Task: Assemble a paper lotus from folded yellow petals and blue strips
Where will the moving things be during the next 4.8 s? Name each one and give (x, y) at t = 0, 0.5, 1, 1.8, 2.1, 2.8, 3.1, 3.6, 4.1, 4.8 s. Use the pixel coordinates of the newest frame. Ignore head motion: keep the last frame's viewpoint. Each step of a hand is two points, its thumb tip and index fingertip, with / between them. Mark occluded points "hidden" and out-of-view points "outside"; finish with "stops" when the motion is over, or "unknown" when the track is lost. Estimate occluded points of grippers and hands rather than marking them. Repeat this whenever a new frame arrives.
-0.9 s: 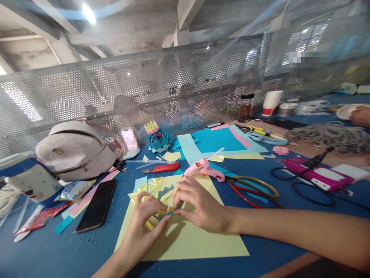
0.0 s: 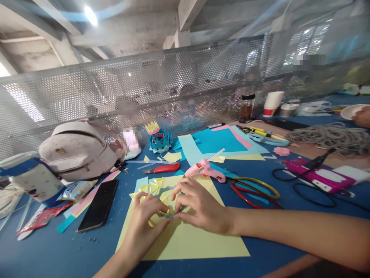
light blue paper ring: (170, 210) (173, 210) (185, 233) (185, 237) (184, 231) (182, 232) (182, 233) (183, 229) (172, 203) (169, 194)
folded yellow paper petal: hidden hidden hidden hidden (167, 192) (161, 207) (163, 210) (189, 199) (197, 199) (197, 199)
pink hot glue gun: (203, 169) (203, 169) (203, 169) (203, 169) (203, 169) (203, 169) (203, 169) (203, 169) (203, 169) (201, 159)
left hand: (172, 215)/(167, 216) (173, 223)/(171, 228) (183, 247)/(190, 252) (181, 258)/(188, 256) (184, 252)/(187, 252) (171, 211)/(175, 217) (170, 213)/(168, 229) (191, 259)/(180, 240) (166, 210)/(167, 214) (162, 206)/(166, 205)
right hand: (173, 216)/(178, 212) (195, 194)/(194, 199) (172, 192)/(167, 193) (168, 199)/(166, 200) (173, 192)/(167, 196) (167, 210)/(162, 201) (167, 215)/(173, 213) (192, 199)/(193, 199) (219, 182)/(226, 185) (200, 166)/(203, 170)

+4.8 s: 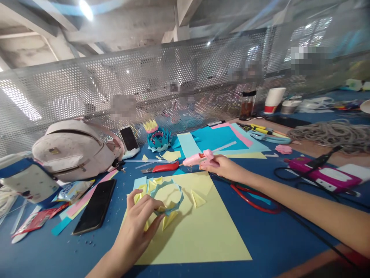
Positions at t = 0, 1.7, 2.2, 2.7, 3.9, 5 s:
light blue paper ring: (167, 197) (162, 192) (162, 192) (162, 191) (160, 190) (153, 186)
pink hot glue gun: (201, 159) hidden (197, 194) (197, 193) (197, 195) (198, 190)
left hand: (159, 210)/(164, 209) (158, 214)/(165, 211) (159, 214)/(164, 210) (159, 213)/(164, 210) (159, 213)/(163, 209) (148, 196)/(155, 200)

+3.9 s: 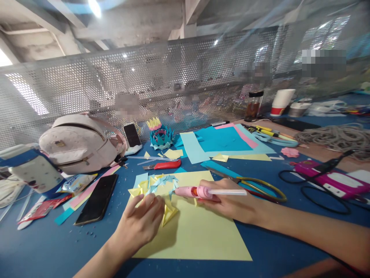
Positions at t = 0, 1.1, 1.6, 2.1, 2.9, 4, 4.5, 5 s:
light blue paper ring: (162, 185) (155, 182) (158, 183) (161, 186) (164, 193) stops
folded yellow paper petal: (198, 202) (198, 202) (198, 202) (198, 202) (192, 211) (192, 234) (192, 219) (195, 224)
pink hot glue gun: (199, 192) (200, 187) (203, 177) (206, 167) (209, 167) stops
left hand: (160, 208)/(164, 205) (150, 191)/(157, 196) (151, 197)/(158, 197) (155, 198)/(162, 201) (153, 204)/(164, 207) (154, 202)/(163, 205) stops

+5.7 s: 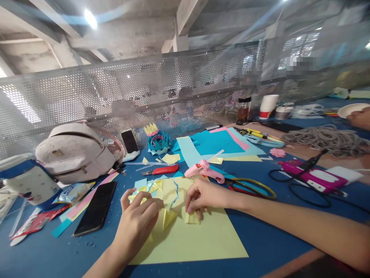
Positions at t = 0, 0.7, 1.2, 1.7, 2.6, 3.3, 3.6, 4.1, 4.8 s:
light blue paper ring: (163, 194) (170, 198) (168, 201) (171, 211) (170, 212) (170, 213) (167, 209) (164, 207) (163, 207)
folded yellow paper petal: (192, 217) (176, 207) (174, 209) (174, 211) (172, 204) (171, 207) (168, 204) (165, 202) (164, 202)
left hand: (156, 203)/(165, 207) (162, 211)/(168, 217) (165, 213)/(169, 217) (175, 216)/(171, 214) (171, 217)/(166, 215) (171, 221)/(163, 218) (169, 214)/(159, 218) (168, 209)/(155, 217) (165, 208)/(155, 220)
right hand: (186, 212)/(187, 213) (174, 199)/(175, 204) (173, 201)/(174, 207) (179, 204)/(176, 208) (175, 209)/(172, 209) (177, 209)/(172, 214) (172, 208)/(170, 208) (172, 208)/(170, 206) (170, 213)/(166, 203)

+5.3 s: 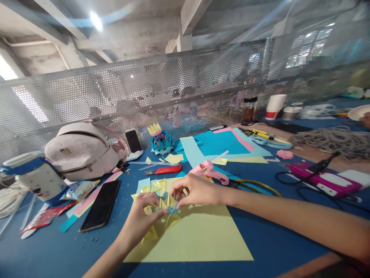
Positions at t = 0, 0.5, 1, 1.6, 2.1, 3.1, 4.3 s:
light blue paper ring: (168, 205) (162, 192) (161, 193) (160, 192) (161, 192) (165, 192) (159, 190)
left hand: (169, 206)/(161, 214) (150, 216)/(163, 213) (149, 222)/(164, 215) (153, 220)/(162, 210) (151, 219)/(162, 210) (157, 205)/(160, 211) (158, 202)/(157, 200)
right hand: (174, 212)/(172, 202) (177, 199)/(173, 203) (177, 205)/(177, 208) (177, 206)/(176, 206) (177, 206)/(174, 206) (178, 199)/(175, 200) (172, 200)/(168, 202)

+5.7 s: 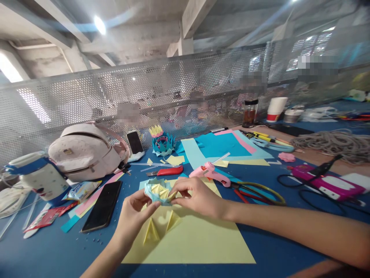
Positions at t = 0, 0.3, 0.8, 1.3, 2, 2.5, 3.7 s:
light blue paper ring: (160, 192) (165, 212) (174, 218) (175, 221) (174, 222) (184, 228) (197, 252)
left hand: (161, 201)/(159, 202) (163, 222)/(167, 225) (165, 240)/(169, 232) (167, 245)/(170, 234) (166, 245)/(169, 235) (174, 245)/(177, 246) (189, 277)/(188, 268)
right hand: (171, 202)/(169, 202) (176, 202)/(175, 207) (176, 211)/(182, 211) (177, 205)/(184, 210) (176, 203)/(182, 208) (209, 217)/(201, 217) (160, 181)/(159, 175)

